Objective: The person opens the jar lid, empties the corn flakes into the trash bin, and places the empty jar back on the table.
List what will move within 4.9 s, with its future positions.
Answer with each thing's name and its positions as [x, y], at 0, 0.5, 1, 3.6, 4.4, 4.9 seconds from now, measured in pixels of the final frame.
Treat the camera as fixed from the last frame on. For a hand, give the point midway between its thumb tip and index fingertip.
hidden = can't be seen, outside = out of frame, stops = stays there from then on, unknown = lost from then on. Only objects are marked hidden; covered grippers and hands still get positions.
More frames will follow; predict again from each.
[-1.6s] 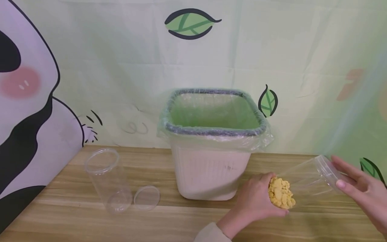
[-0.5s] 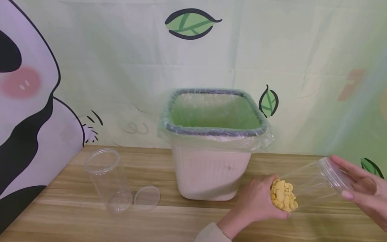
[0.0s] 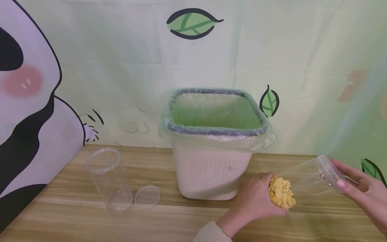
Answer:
clear round plastic lid: [333, 173] [333, 173] [337, 174] hidden [327, 181] [315, 185]

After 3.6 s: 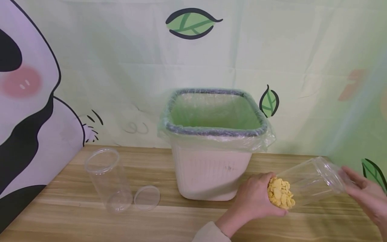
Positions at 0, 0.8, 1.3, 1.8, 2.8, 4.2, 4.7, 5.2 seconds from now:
clear plastic jar with corn flakes: [304, 184] [305, 183] [305, 184] [304, 183] [305, 183] [307, 180] [306, 182] [296, 182]
clear round plastic lid: hidden [327, 181] [315, 186] [312, 191] [310, 197] [313, 204] stops
left hand: [272, 187] [272, 187] [272, 187] [272, 187] [272, 188] [272, 185] [271, 187] [262, 186]

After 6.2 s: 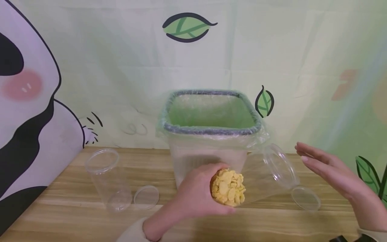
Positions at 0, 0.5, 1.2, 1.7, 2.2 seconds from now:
clear plastic jar with corn flakes: [254, 177] [241, 174] [219, 170] [200, 165] [178, 151]
left hand: [227, 183] [215, 180] [196, 179] [181, 174] [160, 166]
right hand: [289, 147] [285, 142] [271, 129] [258, 120] [248, 117]

